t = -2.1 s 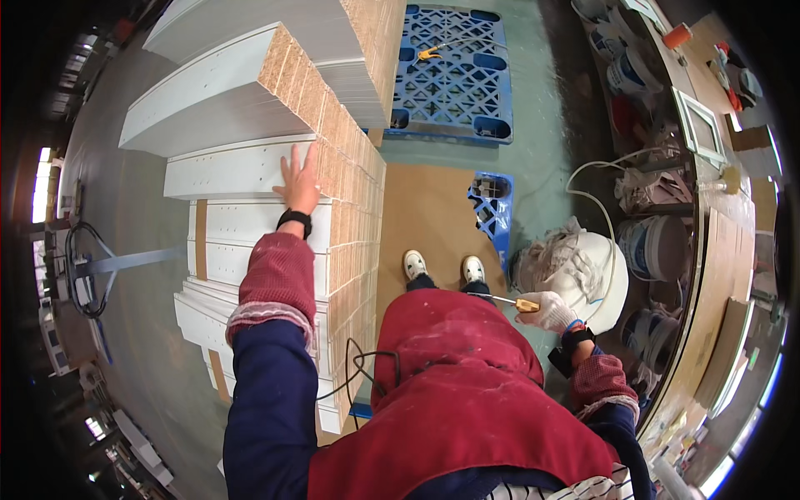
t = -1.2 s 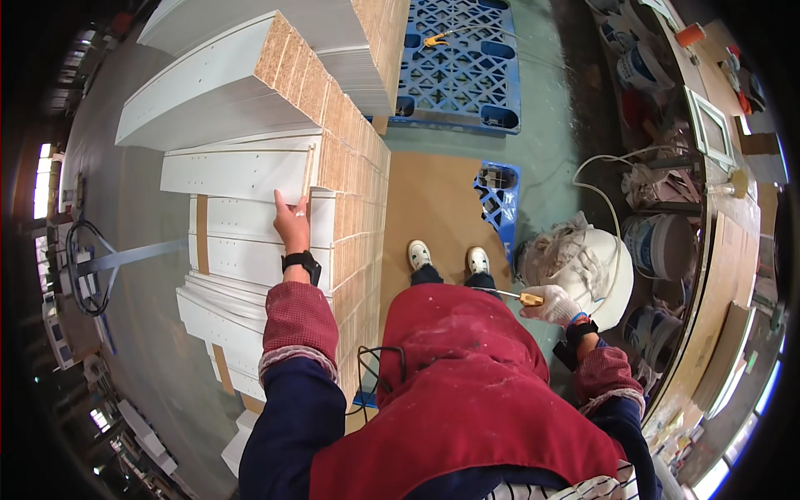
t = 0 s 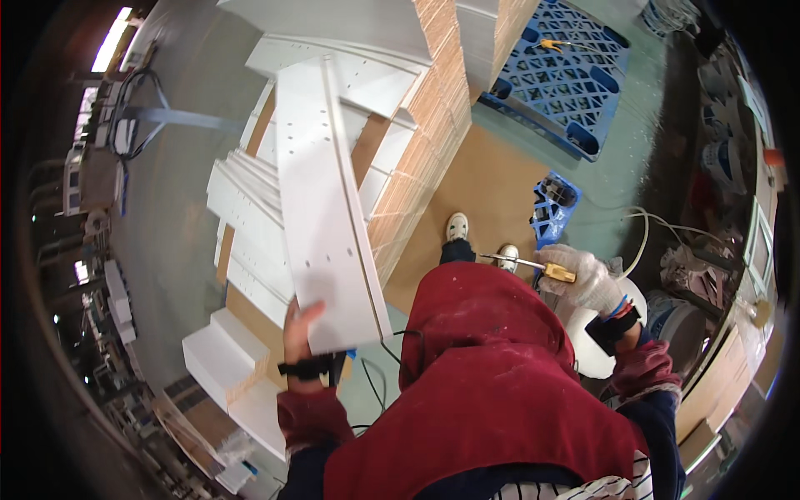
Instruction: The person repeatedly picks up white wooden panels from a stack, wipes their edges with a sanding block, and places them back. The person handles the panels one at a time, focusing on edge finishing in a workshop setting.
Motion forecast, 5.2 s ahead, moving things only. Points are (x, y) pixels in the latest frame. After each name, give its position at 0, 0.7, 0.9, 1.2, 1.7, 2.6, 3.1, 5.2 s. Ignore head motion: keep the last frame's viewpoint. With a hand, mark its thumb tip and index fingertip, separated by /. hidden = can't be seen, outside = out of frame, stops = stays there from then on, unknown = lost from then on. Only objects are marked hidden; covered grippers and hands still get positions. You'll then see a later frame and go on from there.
yellow air blow gun: (556, 271) (603, 287) (576, 319) (605, 303) (602, 298) (581, 257) (574, 284) (594, 345)
white drilled panel: (322, 206) (437, 298) (464, 275) (494, 250) (432, 264) (259, 247) (259, 226) hidden
white drilled panel: (356, 75) (356, 75) (356, 75) (356, 75) (356, 75) (356, 75) (356, 75) (550, 283)
left hand: (321, 303)/(320, 283) (389, 348)/(394, 337) (419, 316)/(426, 311) (439, 289)/(458, 289) (360, 338)/(387, 332) (297, 299)/(297, 292) (288, 260)/(273, 260) (446, 325)/(458, 306)
right hand: (548, 284)/(541, 259) (587, 315)/(584, 300) (577, 330)/(577, 313) (595, 321)/(597, 304) (593, 308)/(598, 293) (575, 273)/(575, 265) (569, 296)/(567, 284) (588, 363)/(585, 341)

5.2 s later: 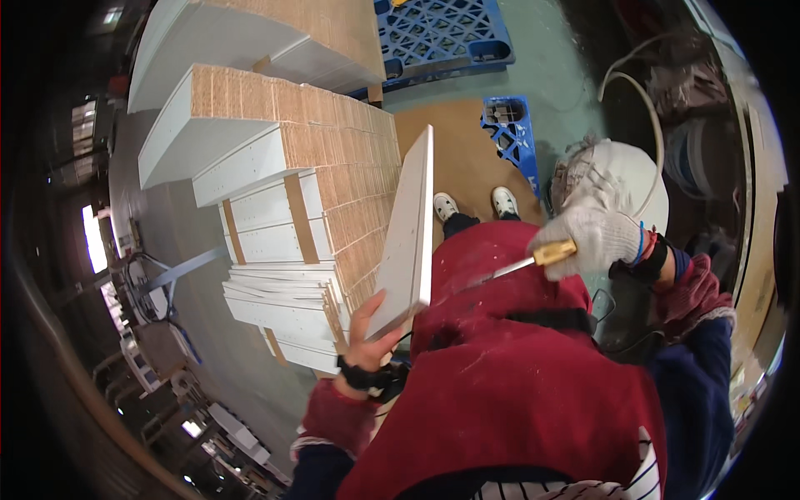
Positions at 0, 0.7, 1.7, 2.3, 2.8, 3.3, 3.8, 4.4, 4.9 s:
yellow air blow gun: (552, 252) (562, 180) (530, 190) (533, 213) (521, 194) (532, 214) (532, 228) (450, 227) (464, 153)
white drilled panel: (406, 237) (366, 288) (277, 330) hidden hidden hidden hidden hidden hidden
white drilled panel: (238, 167) (238, 167) (238, 167) (238, 167) (238, 167) (239, 178) (252, 189) (278, 272) (349, 326)
left hand: (384, 316)/(394, 293) (345, 382)/(364, 369) (320, 336)/(321, 331) (280, 196)/(283, 197) (291, 242)/(291, 243) (289, 148)/(300, 164) (303, 194)/(306, 194) (327, 335)/(317, 308) (381, 392)/(380, 353)
right hand: (556, 277)/(539, 254) (560, 197)/(558, 182) (531, 208)/(534, 203) (530, 235)/(532, 223) (519, 211)/(521, 204) (525, 235)/(529, 225) (524, 246)/(526, 234) (451, 245)/(425, 224) (480, 165)/(463, 152)

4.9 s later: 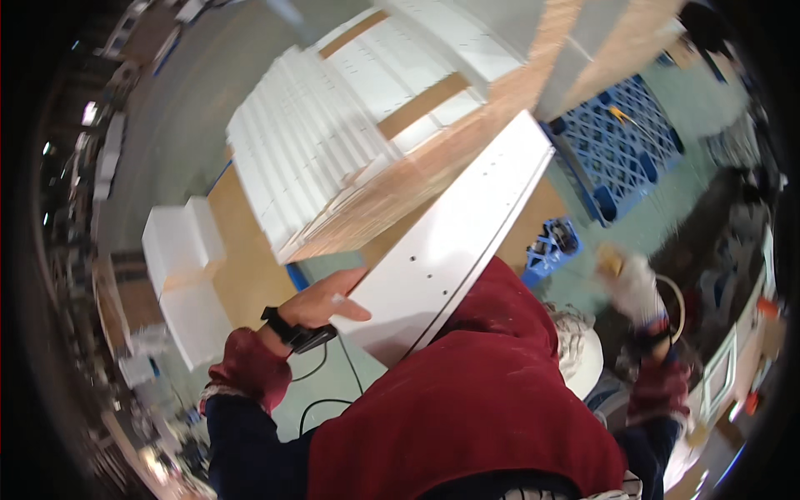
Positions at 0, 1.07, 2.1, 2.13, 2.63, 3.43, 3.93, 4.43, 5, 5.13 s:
yellow air blow gun: (609, 262) (600, 319) (534, 374) (539, 373) (539, 365) hidden hidden hidden hidden hidden
white drilled panel: (450, 244) (539, 218) (485, 269) (484, 271) (478, 286) (345, 292) (291, 218) (264, 180) (257, 173) (267, 173)
left hand: (369, 313)/(396, 278) (456, 225)/(474, 235) (418, 267)/(425, 284) (417, 270)/(424, 286) (404, 317)/(411, 314) (322, 341)/(354, 318) (316, 300)/(323, 277) (273, 206)/(271, 214) (275, 180)/(268, 190) (275, 172)/(268, 185)
right hand: (607, 279)/(607, 260) (577, 331)/(584, 314) (527, 382)/(533, 375) (530, 379)/(536, 373) (548, 372)/(568, 364) (497, 266)/(465, 257) (349, 177)/(348, 164) (300, 177)/(302, 173) (278, 173)/(283, 167) (298, 142)/(293, 124)

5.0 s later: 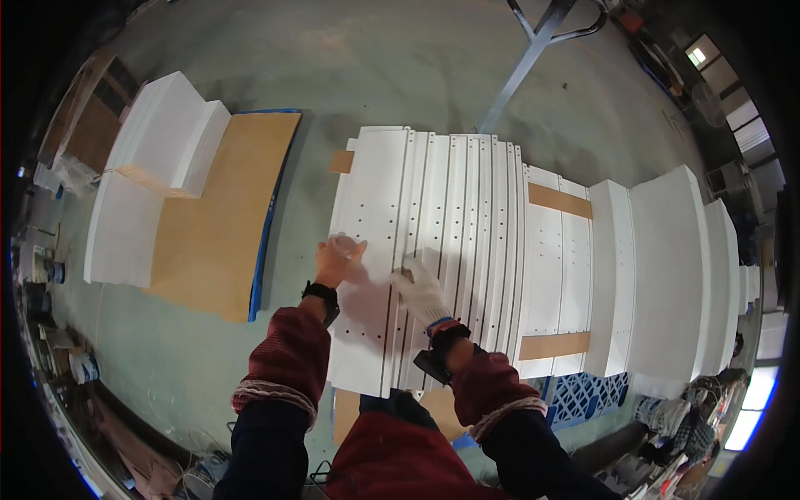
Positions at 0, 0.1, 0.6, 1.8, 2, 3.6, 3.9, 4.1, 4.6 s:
white drilled panel: (371, 250) (368, 245) (389, 240) (435, 259) (445, 258) (498, 262) (502, 259) (506, 262) (489, 305)
bundle of white panels: (444, 250) (439, 249) (451, 258) (468, 269) (473, 268) (501, 269) (502, 265) (502, 267) (492, 309)
left hand: (363, 250)/(337, 239) (371, 241)/(341, 233) (395, 239)/(373, 236) (438, 242)/(427, 246) (447, 240)/(437, 243) (496, 285)/(478, 283) (509, 289)/(480, 278) (508, 291)/(466, 282) (491, 339)/(478, 326)
right hand: (397, 278)/(401, 267) (446, 267)/(462, 247) (512, 279)/(527, 278) (523, 281)/(518, 275) (522, 281)/(514, 274) (536, 288)/(517, 276) (543, 278)/(518, 273) (550, 277)/(521, 271) (514, 346)/(527, 319)

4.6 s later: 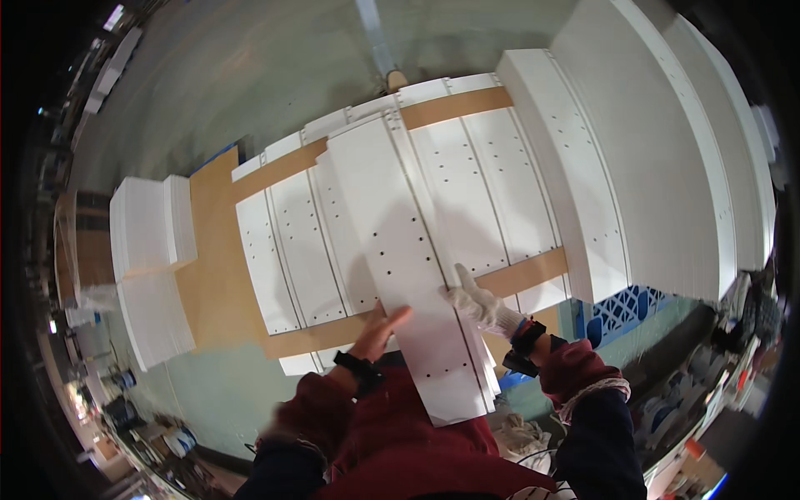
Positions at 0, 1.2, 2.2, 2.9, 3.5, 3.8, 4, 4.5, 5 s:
white drilled panel: (402, 262) (392, 243) (370, 282) (364, 328) (346, 364) (346, 390) (365, 430) outside outside
bundle of white panels: (406, 265) (402, 246) (390, 275) (381, 318) (363, 353) (364, 379) (383, 421) outside outside
left hand: (403, 303)/(402, 287) (325, 136)/(340, 141) (348, 96)/(352, 120) (295, 130)/(300, 152) (282, 173)/(286, 194) (316, 203)/(315, 222) (375, 263)/(368, 277) (470, 457)/(457, 456) outside
right hand: (457, 293)/(465, 258) (457, 177)/(450, 160) (480, 394)/(456, 377) (489, 396)/(461, 384) (448, 430)/(438, 420) (436, 459)/(427, 447) (429, 488)/(422, 476) outside outside

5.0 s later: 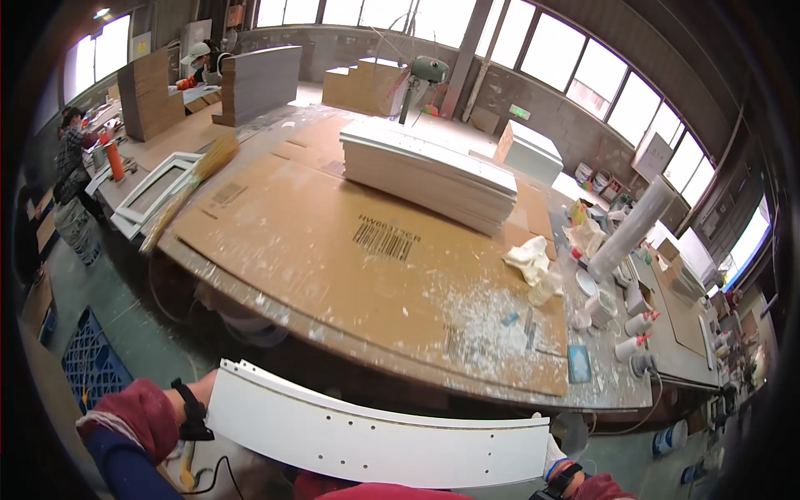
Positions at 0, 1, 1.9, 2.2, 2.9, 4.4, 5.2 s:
white drilled panel: (375, 437) (400, 218) (411, 200) (408, 195) (403, 189) stops
bundle of white panels: (375, 431) (399, 226) (409, 208) (406, 205) stops
stack of white panels: (428, 175) (428, 175) (428, 175) (428, 175) (419, 161) (418, 159) (417, 171)
left hand: (241, 380)/(254, 385) (322, 174)/(319, 188) (319, 171)/(322, 181) (325, 171)/(324, 185) (341, 161)/(343, 126) (355, 129)/(347, 129) (434, 178)/(445, 156)
right hand: (540, 417)/(514, 430) (526, 252)/(519, 260) (522, 241)/(501, 249) (517, 234)/(497, 248) (519, 205)/(525, 209) (525, 185)/(524, 193) (488, 161)/(498, 172)

